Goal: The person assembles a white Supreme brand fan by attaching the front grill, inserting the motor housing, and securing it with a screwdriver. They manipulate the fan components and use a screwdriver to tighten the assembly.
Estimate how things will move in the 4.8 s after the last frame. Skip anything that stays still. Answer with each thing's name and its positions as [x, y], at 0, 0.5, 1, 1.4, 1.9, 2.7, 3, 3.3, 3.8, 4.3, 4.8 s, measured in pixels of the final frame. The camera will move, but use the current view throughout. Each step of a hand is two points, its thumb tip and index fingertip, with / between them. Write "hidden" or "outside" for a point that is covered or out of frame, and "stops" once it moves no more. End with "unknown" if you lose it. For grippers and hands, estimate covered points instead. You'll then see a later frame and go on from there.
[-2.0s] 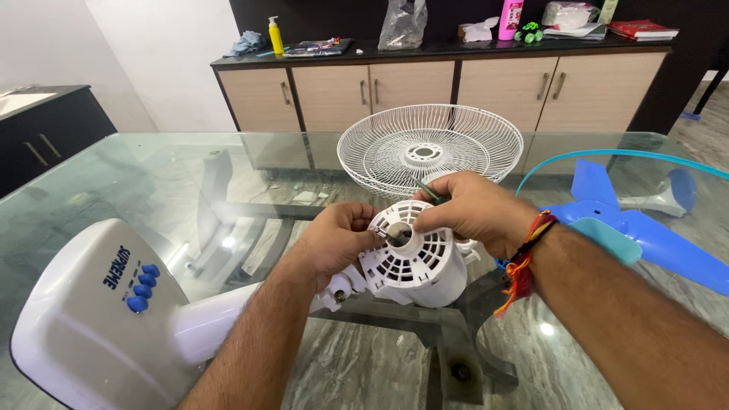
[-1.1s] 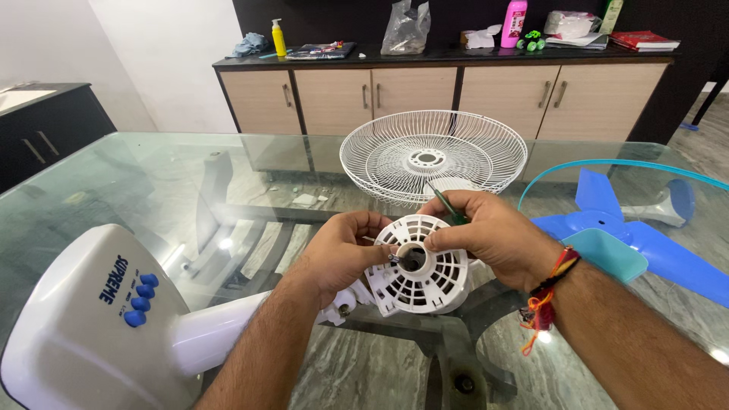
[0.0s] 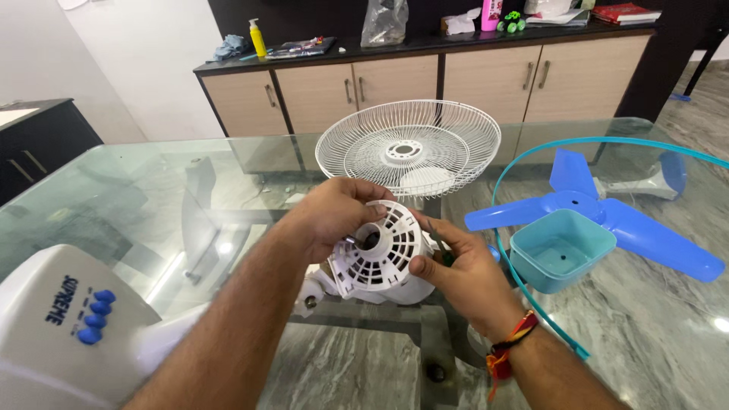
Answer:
white Supreme table fan body: [165, 339] [152, 345] [177, 336] [193, 336] [190, 340] [193, 335] [195, 337] [195, 335] [196, 337] [196, 336] [192, 340]
white round slotted motor cover: [377, 245] [382, 244] [375, 231] [380, 239] [366, 230] [366, 228] [367, 230] [367, 228] [367, 233] stops
green-handled screwdriver: [442, 251] [446, 254] [441, 229] [440, 226] [427, 279] [414, 283] [417, 281] [428, 263] [419, 267] [419, 266] [427, 261]
left hand: [384, 205]/[393, 201] [395, 210]/[407, 204] [355, 196]/[366, 189] [385, 314]/[372, 185] [382, 289]/[351, 190] [380, 285]/[351, 194] [382, 286]/[351, 193] [390, 285]/[354, 191] [388, 291]/[356, 194] stops
right hand: [408, 261]/[406, 215] [411, 265]/[405, 214] [420, 229]/[407, 207] [431, 226]/[417, 216] [410, 281]/[405, 270] [396, 277]/[396, 277] [403, 276]/[403, 274] [416, 260]/[414, 260] [406, 261]/[408, 268] [406, 260]/[408, 267] [421, 256]/[419, 258]

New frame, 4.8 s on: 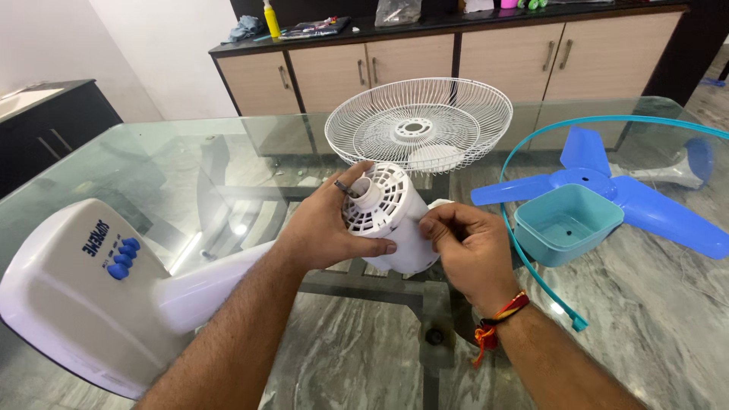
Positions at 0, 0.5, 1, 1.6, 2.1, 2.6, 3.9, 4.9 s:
white Supreme table fan body: [213, 287] [209, 266] [211, 265] [210, 262] [233, 208] [241, 219] [259, 203] [266, 206]
white round slotted motor cover: [375, 199] [375, 215] [372, 219] [372, 220] [366, 218] [360, 220] [361, 230] [367, 222]
green-handled screwdriver: [433, 228] [435, 229] [427, 228] [440, 227] [424, 232] [413, 235] [412, 237] [424, 234]
left hand: [394, 254]/[368, 163] [369, 275]/[377, 167] [376, 282]/[378, 168] [371, 282]/[379, 168] [353, 284]/[386, 177] [375, 258]/[378, 187] [354, 275]/[390, 195] [366, 259]/[357, 179]
right hand: [427, 223]/[425, 225] [428, 226]/[430, 228] [417, 226]/[419, 230] [434, 220]/[434, 223] [417, 228]/[419, 233] [404, 231]/[413, 243] [401, 234]/[408, 242] [419, 243]/[406, 226]

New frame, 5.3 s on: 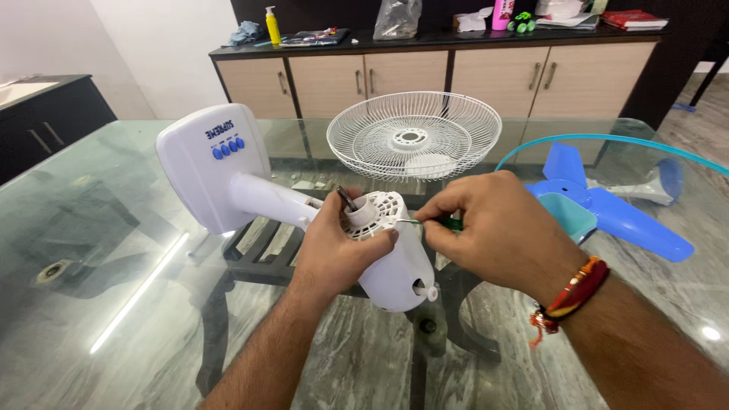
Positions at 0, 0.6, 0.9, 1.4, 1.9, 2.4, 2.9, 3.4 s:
green-handled screwdriver: [442, 222] [433, 224] [433, 231] [418, 218] [410, 220] [418, 215] [402, 210] [433, 213]
right hand: [426, 231]/[423, 214] [424, 233]/[417, 216] [421, 241]/[415, 228] [415, 228]/[409, 221] [413, 237]/[416, 232] [418, 226]/[411, 216] [413, 215]/[418, 212] [431, 220]/[424, 210]

